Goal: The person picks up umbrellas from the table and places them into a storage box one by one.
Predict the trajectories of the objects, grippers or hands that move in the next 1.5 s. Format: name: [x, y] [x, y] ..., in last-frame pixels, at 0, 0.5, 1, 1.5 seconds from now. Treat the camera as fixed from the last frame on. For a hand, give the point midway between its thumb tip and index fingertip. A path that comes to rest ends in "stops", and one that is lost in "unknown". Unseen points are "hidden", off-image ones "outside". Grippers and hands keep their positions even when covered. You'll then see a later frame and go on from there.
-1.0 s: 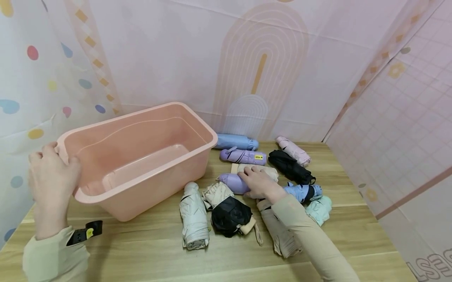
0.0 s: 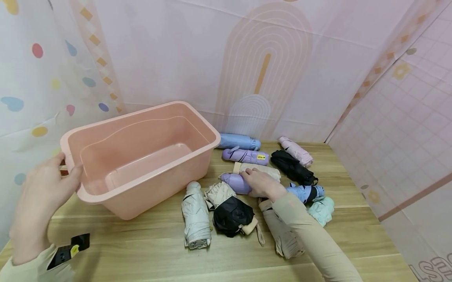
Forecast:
plain purple folded umbrella: [241, 183] [241, 183] [241, 181] [244, 173]
left hand: [68, 160] [71, 171] stops
right hand: [234, 184] [233, 184] [233, 183] [235, 173]

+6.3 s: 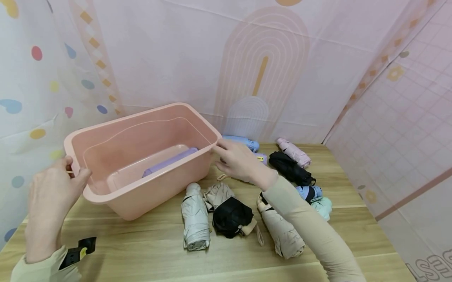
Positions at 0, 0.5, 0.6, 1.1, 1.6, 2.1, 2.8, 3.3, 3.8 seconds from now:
black and cream folded umbrella: [229, 211] [229, 211] [229, 211] [230, 212] [229, 212] [230, 212] [231, 208] [232, 199] [234, 191]
right hand: [202, 157] [206, 187] [207, 190] [208, 197] [209, 196] [210, 195] [211, 192] [213, 184] [214, 176]

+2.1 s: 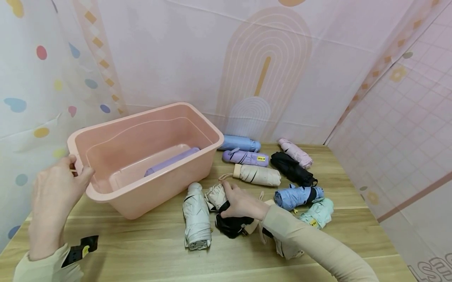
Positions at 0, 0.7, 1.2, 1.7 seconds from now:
black and cream folded umbrella: [231, 211] [233, 207] [234, 199] [236, 191]
right hand: [211, 195] [213, 192] [214, 183] [216, 175]

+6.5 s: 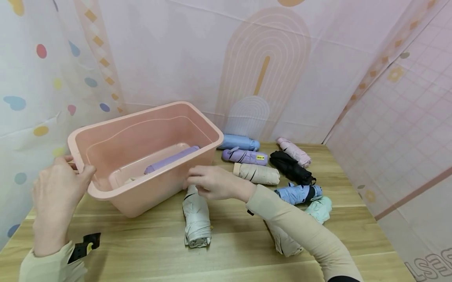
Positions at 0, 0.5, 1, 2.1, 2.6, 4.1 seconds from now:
light grey folded umbrella: [197, 215] [197, 216] [197, 216] [199, 217] [199, 217] [201, 203]
right hand: [182, 186] [187, 210] [187, 216] [190, 222] [190, 223] [194, 205]

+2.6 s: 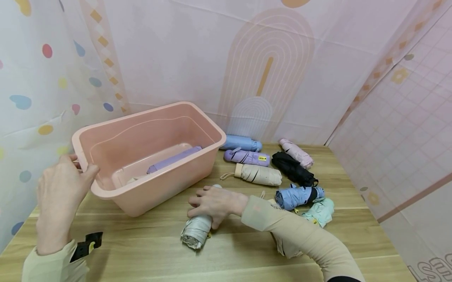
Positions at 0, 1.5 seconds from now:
light grey folded umbrella: [201, 217] [203, 203]
right hand: [192, 222] [196, 205]

